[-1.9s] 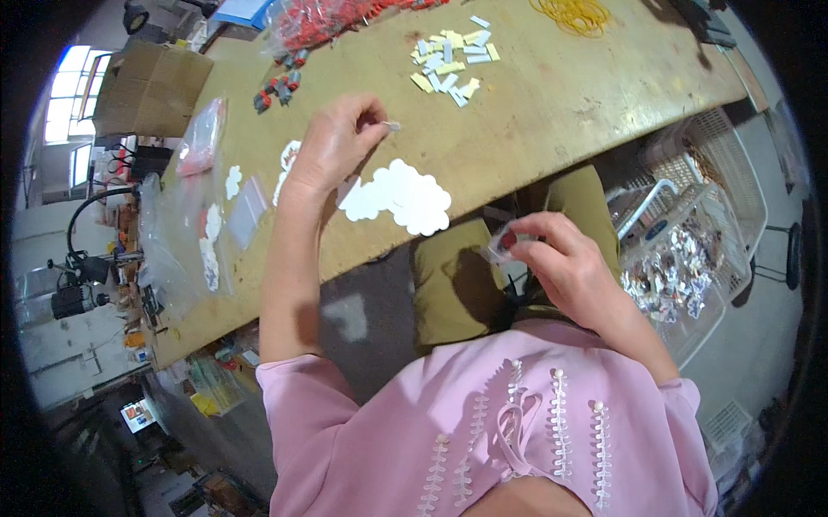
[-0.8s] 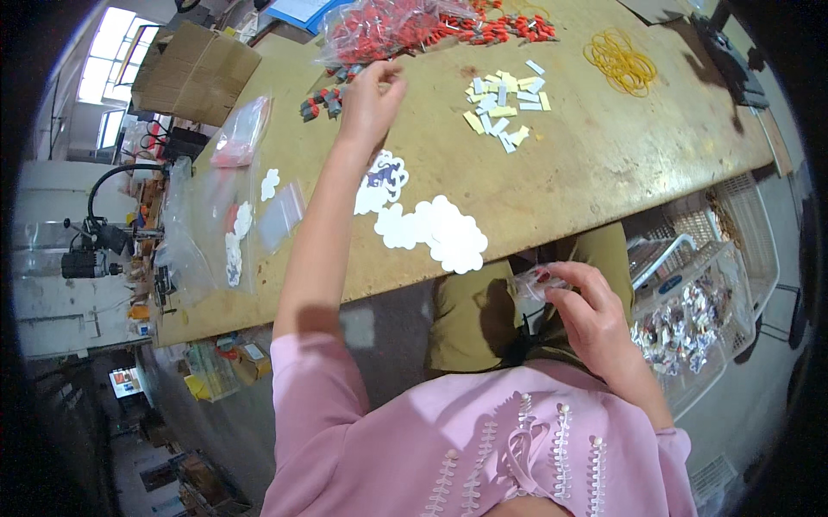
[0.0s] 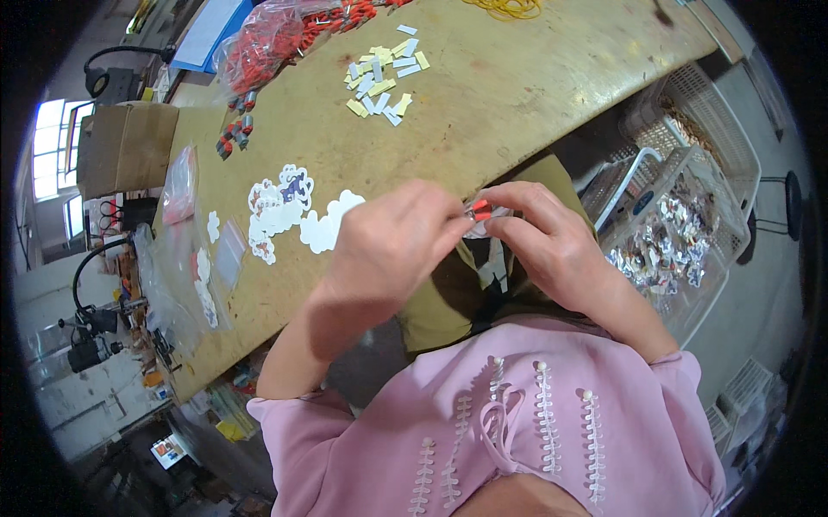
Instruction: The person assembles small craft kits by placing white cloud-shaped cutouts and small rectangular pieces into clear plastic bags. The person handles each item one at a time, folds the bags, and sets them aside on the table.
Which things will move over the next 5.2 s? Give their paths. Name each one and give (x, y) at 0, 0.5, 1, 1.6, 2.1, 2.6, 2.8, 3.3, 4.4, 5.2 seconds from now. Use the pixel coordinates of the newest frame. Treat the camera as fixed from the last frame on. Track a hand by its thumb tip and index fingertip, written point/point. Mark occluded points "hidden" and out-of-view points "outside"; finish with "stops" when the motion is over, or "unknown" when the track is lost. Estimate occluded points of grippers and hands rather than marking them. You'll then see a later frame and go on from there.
small clear plastic zip bag: (479, 225) (502, 219) (514, 218) (499, 232) (461, 274) (461, 273) (459, 273) (462, 284) hidden hidden
small red and grey pieces: (479, 211) (510, 215) (524, 216) hidden hidden hidden hidden hidden hidden hidden
yellow rubber band: hidden hidden (485, 31) (506, 224) hidden hidden hidden hidden hidden hidden
left hand: (457, 219)/(445, 210) (469, 81)/(469, 74) (474, 44)/(463, 40) (480, 240)/(491, 228) (442, 284)/(452, 265) (450, 271)/(447, 265) (441, 271)/(444, 268) (437, 275)/(440, 273) (342, 264)/(342, 266) (298, 282)/(294, 285)
right hand: (503, 240)/(500, 223) (527, 243)/(523, 228) (539, 243)/(536, 229) (511, 253)/(504, 240) (486, 283)/(475, 273) (484, 270)/(474, 263) (485, 262)/(478, 253) (482, 256)/(478, 254) (673, 194)/(667, 191) (465, 266)/(462, 262)

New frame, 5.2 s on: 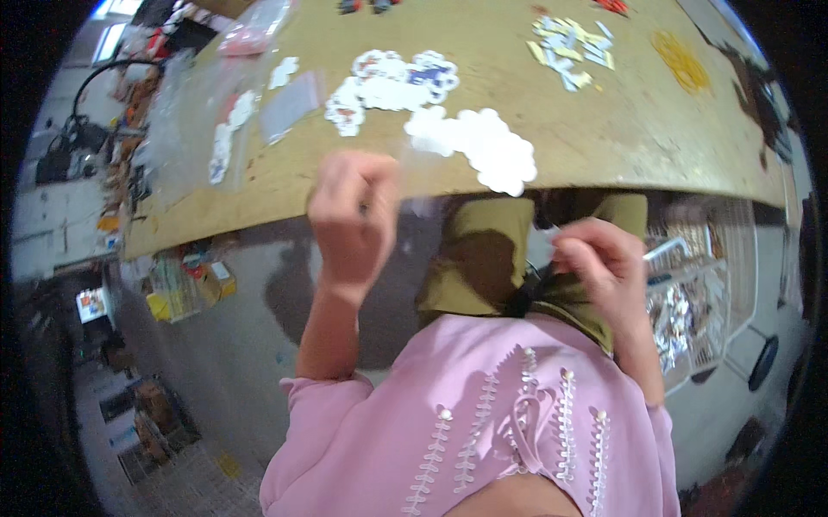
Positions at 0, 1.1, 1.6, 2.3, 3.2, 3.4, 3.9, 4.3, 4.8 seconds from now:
small clear plastic zip bag: (417, 178) (547, 242) (530, 260) (554, 241) (533, 252) (527, 262) (530, 271) (527, 255) (531, 254)
large cloud cutout with purple print: hidden (506, 169) (506, 169) (509, 142) (537, 244) (536, 253) (532, 273) hidden hidden
cloud cutout with orange print: (344, 114) (344, 114) (344, 114) (344, 114) (344, 114) (344, 114) (347, 117) (349, 119) (397, 178)
left hand: (384, 167)/(378, 168) (519, 261)/(530, 256) (504, 240)/(515, 220) (490, 163)/(491, 153) (510, 248)/(515, 238) (515, 259)/(520, 250) (393, 147)/(383, 132) (359, 135)/(346, 119) (394, 199)/(383, 176)
right hand: (560, 243)/(554, 238) (548, 242)/(540, 268) (558, 297)/(547, 277) (571, 274)/(564, 259) (547, 267)/(539, 253) (545, 270)/(536, 255) (553, 270)/(547, 260) stops

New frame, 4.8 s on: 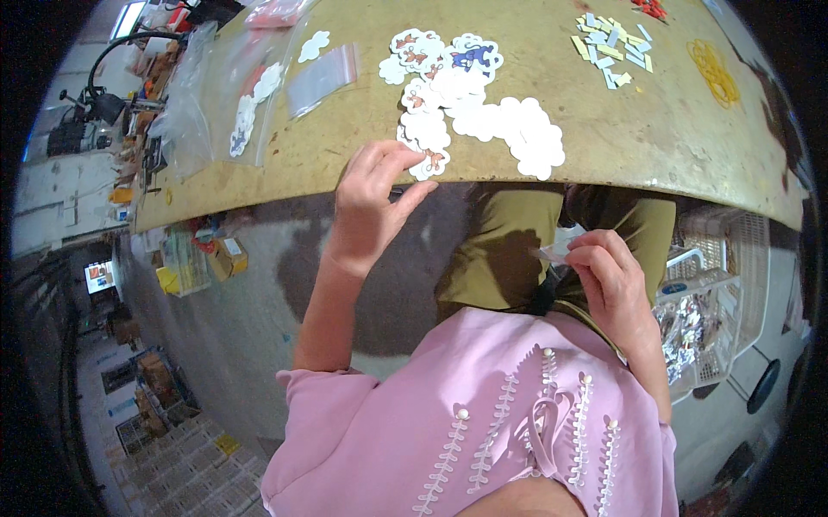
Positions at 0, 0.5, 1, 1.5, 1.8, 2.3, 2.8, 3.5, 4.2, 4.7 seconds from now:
small clear plastic zip bag: (559, 249) (557, 250) (555, 250) (550, 251) (553, 249) (551, 249) (537, 241) (571, 238) (589, 223) (592, 237)
small white cloud cutout: hidden hidden (432, 161) (418, 176) (418, 176) (418, 176) (530, 250) hidden hidden hidden
small white cloud cutouts: hidden hidden hidden (421, 128) (393, 112) (376, 114) stops
left hand: (423, 182)/(414, 157) (434, 179)/(423, 154) (427, 182)/(421, 163) (413, 160)/(415, 143) (375, 120)/(375, 109) (382, 164)/(378, 150) (503, 246)/(502, 237) (534, 190)/(539, 173) (456, 28)/(462, 14) (571, 236)/(596, 223)

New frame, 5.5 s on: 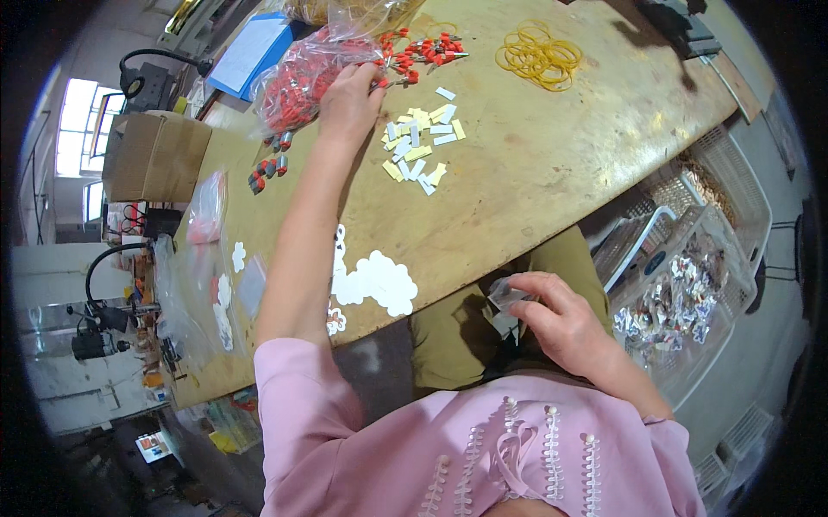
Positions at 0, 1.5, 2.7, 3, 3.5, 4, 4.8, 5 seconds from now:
small clear plastic zip bag: (506, 296) (504, 289) (514, 295) (526, 294) (508, 311) (482, 331) (477, 331) (481, 342)
small red and grey pieces: (380, 81) (345, 122) stops
yellow rubber band: hidden hidden (549, 74) (507, 149) (509, 310) (482, 329) hidden hidden
left hand: (381, 90)/(377, 74) (428, 177)/(423, 170) (546, 92)/(537, 87) (498, 158)/(489, 156) (488, 322)/(498, 312) (455, 358)/(466, 325) (470, 332)/(465, 323) (485, 327)/(478, 328)
right hand: (523, 320)/(516, 308) (524, 315)/(518, 301) (529, 323)/(531, 311) (543, 320)/(540, 306) (520, 329)/(512, 319) (500, 346)/(491, 337) (500, 317)/(497, 313) (509, 319)/(503, 316)

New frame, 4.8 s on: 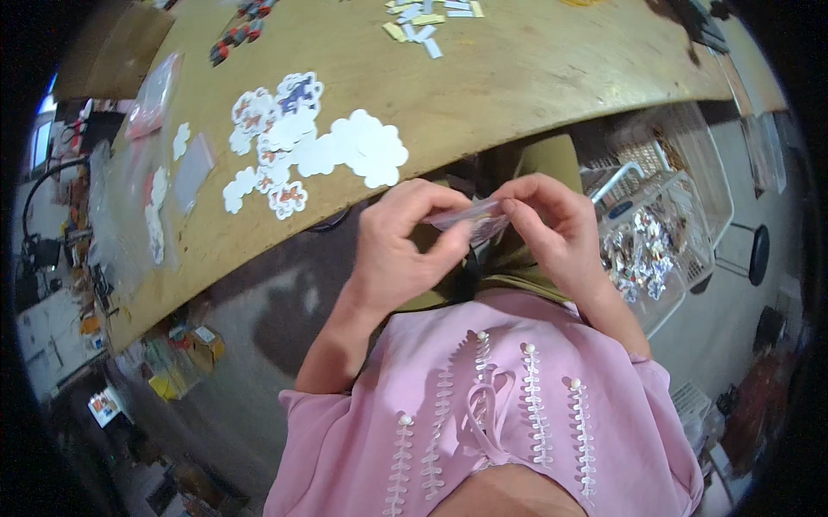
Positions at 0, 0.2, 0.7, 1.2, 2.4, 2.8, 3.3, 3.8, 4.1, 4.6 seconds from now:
small clear plastic zip bag: hidden hidden hidden (208, 148) (443, 243) (473, 222) (474, 225) (448, 264) (470, 253) (460, 228)
large cloud cutout with purple print: hidden hidden hidden hidden (381, 166) (381, 166) (381, 166) (381, 166) (379, 149) (449, 218)
left hand: (464, 221)/(461, 208) (483, 217)/(477, 215) (237, 162)/(237, 169) (207, 155)/(200, 166) (417, 263)/(412, 266) (458, 250)/(454, 238) (456, 262)/(457, 254) (414, 223)/(407, 192) (382, 179)/(376, 159) (423, 228)/(422, 216)
right hand: (502, 206)/(497, 202) (510, 211)/(504, 206) (665, 198)/(661, 197) (636, 194)/(637, 195) (460, 260)/(455, 262) (467, 233)/(473, 249) (483, 225)/(486, 249) (497, 276)/(483, 262) (501, 266)/(489, 256) (485, 246)/(472, 236)

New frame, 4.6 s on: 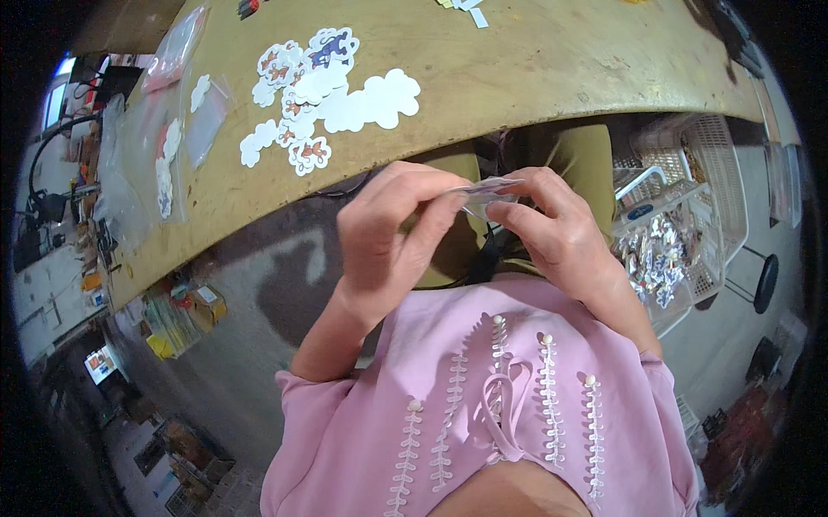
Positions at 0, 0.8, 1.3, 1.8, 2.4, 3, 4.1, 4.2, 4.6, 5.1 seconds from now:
small clear plastic zip bag: (486, 202) (479, 223) (479, 231) (465, 227) (466, 213) (463, 219) (455, 216) (457, 215) (454, 202) (458, 213)
cloud cutout with orange print: (312, 154) (312, 154) (312, 154) (314, 152) (337, 165) (333, 164) (335, 159) (335, 159) (335, 159) hidden
large cloud cutout with purple print: (485, 186) (478, 214) (465, 223) (455, 230) (454, 219) (454, 223) (449, 220) (450, 218) hidden hidden
small cloud cutout with orange print: hidden hidden hidden hidden hidden hidden (322, 166) (318, 164) (452, 211) hidden
left hand: (450, 196)/(452, 184) (457, 222)/(457, 213) (460, 235)/(460, 229) (354, 194)/(327, 156) (349, 187)/(335, 164) (344, 179)/(332, 165) (335, 161)/(327, 158) (326, 157)/(321, 154) (423, 222)/(417, 212) (399, 161)/(399, 147)
right hand: (510, 223)/(499, 211) (498, 238)/(480, 225) (492, 234)/(486, 225) (500, 236)/(489, 227) (496, 235)/(484, 224) (494, 242)/(483, 226) (487, 241)/(481, 223) (486, 239)/(481, 221) (468, 239)/(466, 219) (480, 239)/(472, 221)

